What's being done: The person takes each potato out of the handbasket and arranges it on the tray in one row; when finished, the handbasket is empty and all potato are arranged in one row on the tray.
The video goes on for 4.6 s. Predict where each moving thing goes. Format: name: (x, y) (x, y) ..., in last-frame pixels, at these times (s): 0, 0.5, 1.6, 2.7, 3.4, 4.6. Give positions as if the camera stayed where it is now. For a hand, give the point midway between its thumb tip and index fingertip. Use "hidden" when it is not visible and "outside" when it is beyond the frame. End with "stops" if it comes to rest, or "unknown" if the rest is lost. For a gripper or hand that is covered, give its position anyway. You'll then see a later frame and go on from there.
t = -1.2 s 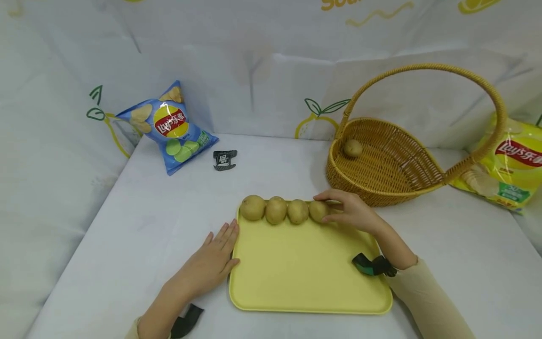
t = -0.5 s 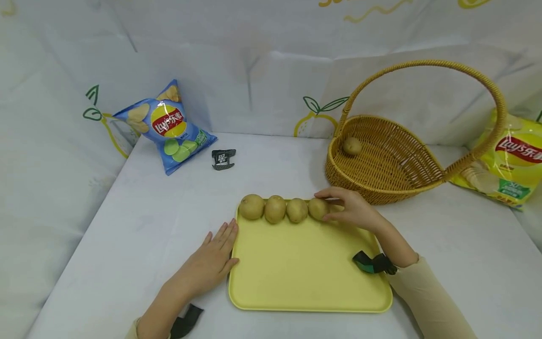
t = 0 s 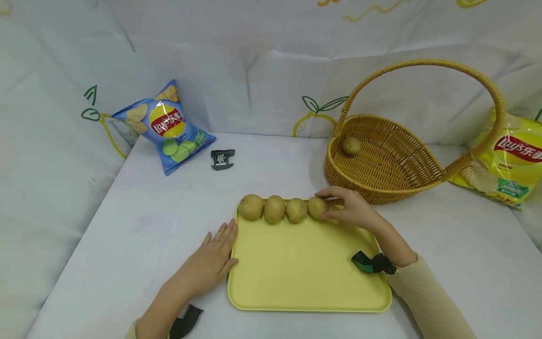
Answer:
right hand: (325, 208) (329, 202) (363, 137) (363, 139) (355, 146) (359, 143)

